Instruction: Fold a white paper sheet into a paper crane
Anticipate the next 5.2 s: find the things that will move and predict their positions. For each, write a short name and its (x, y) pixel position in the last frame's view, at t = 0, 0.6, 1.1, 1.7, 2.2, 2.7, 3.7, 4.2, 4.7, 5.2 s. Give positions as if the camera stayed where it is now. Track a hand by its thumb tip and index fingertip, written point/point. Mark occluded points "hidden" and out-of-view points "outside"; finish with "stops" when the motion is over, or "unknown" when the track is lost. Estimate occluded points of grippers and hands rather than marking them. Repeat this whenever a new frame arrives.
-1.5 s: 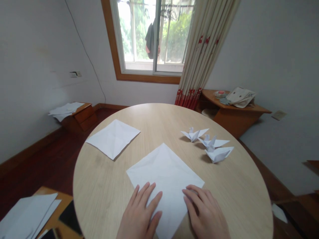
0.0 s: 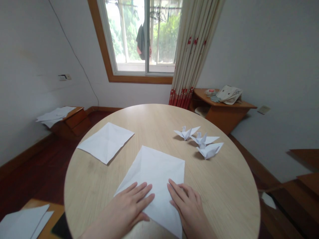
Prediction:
white square paper sheet: (155, 179) (155, 179) (156, 179) (155, 180) (152, 183) (156, 181) (156, 187) (153, 193) (151, 196) (151, 196)
left hand: (148, 217)/(156, 197) (149, 214)/(156, 196) (144, 211)/(151, 196) (146, 202)/(138, 207) (145, 195)/(139, 197) (150, 194)/(154, 195) (159, 198)/(157, 194) (159, 198)/(156, 199) stops
right hand: (177, 198)/(165, 186) (165, 222)/(160, 206) (182, 214)/(164, 206) (176, 214)/(169, 207) (180, 206)/(177, 214) (181, 203)/(173, 206) (179, 200)/(173, 201) (184, 216)/(166, 205) (171, 221)/(163, 205) (172, 221)/(163, 204)

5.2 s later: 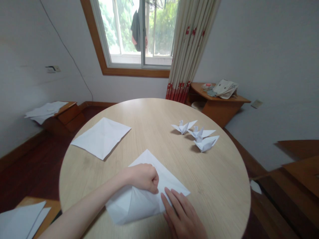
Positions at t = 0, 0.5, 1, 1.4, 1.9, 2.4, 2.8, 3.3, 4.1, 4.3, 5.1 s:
left hand: (155, 192)/(152, 193) (156, 192)/(152, 193) (157, 194)/(152, 189) (157, 194)/(151, 189) (157, 194)/(152, 190) (157, 194)/(152, 189) (156, 194)/(152, 189) (157, 194)/(152, 190) (157, 194)/(151, 189) (157, 193)/(151, 188) (151, 186)/(150, 188)
right hand: (169, 211)/(161, 196) (169, 210)/(162, 196) (171, 206)/(167, 198) (166, 206)/(164, 215) (172, 201)/(172, 215) (181, 196)/(184, 207) (189, 193)/(192, 203) (194, 191)/(197, 201) (174, 207)/(164, 202) (171, 210)/(160, 204) (164, 204)/(159, 192)

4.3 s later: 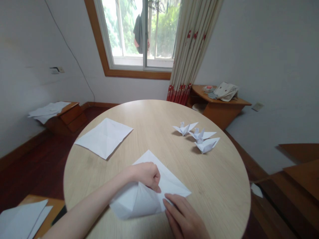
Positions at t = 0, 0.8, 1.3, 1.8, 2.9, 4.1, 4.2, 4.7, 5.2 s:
white square paper sheet: (150, 189) (150, 187) (151, 188) (155, 187) (159, 180) (155, 174) (154, 171) (154, 166) (153, 167)
left hand: (158, 193)/(152, 188) (153, 186)/(152, 188) (155, 179)/(157, 183) (155, 182)/(161, 181) (158, 223)/(158, 201) (154, 205)/(156, 197) (151, 200)/(153, 195) (145, 194)/(144, 199) (145, 194)/(145, 199)
right hand: (172, 210)/(161, 203) (165, 203)/(161, 191) (173, 204)/(162, 203) (175, 210)/(160, 201) (178, 214)/(162, 199) (173, 175)/(175, 179) (171, 171)/(179, 176) (171, 160)/(180, 166) (169, 159)/(169, 148)

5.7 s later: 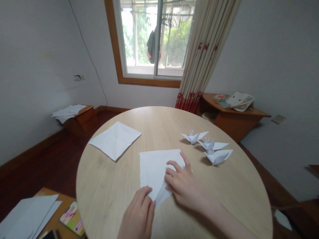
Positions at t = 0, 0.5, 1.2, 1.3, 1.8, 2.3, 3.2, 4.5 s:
white square paper sheet: (160, 175) (158, 175) (156, 174) (156, 174) (153, 176) stops
left hand: (151, 201)/(154, 207) (152, 203)/(158, 194) (157, 206)/(161, 191) (158, 207)/(161, 192) (160, 208)/(162, 193) (158, 208)/(162, 193) (156, 203)/(160, 192) (150, 199)/(161, 188)
right hand: (167, 184)/(168, 184) (167, 181)/(164, 181) (167, 184)/(161, 183) (166, 184)/(160, 183) (164, 182)/(160, 185) (164, 181)/(160, 187) (165, 181)/(156, 185) (170, 182)/(178, 189)

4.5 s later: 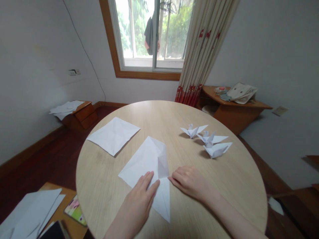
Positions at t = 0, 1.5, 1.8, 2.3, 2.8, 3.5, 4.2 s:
left hand: (149, 192)/(160, 181) (150, 192)/(160, 182) (150, 192)/(160, 182) (149, 192)/(160, 182) (150, 192)/(160, 182) (150, 192)/(161, 182) (148, 189)/(154, 174)
right hand: (169, 176)/(177, 182) (170, 206)/(176, 217) (171, 209)/(176, 219) (172, 215)/(177, 225) (173, 217)/(177, 226) (165, 201)/(165, 213) (164, 195)/(158, 183)

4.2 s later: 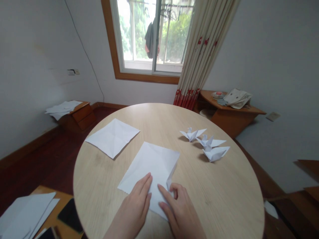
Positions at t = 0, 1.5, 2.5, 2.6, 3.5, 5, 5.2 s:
white square paper sheet: (151, 173) (156, 184) (156, 183) (157, 183) (160, 167) (160, 157) (160, 157)
left hand: (147, 193)/(153, 177) (134, 220)/(147, 190) (137, 200)/(148, 194) (140, 198)/(147, 194) (144, 158)/(143, 162) (158, 163)/(158, 150) (158, 164)/(158, 150)
right hand: (163, 199)/(158, 186) (183, 204)/(167, 188) (184, 237)/(167, 190) (187, 238)/(168, 191) (179, 170)/(176, 173) (162, 165)/(161, 151) (162, 166)/(161, 151)

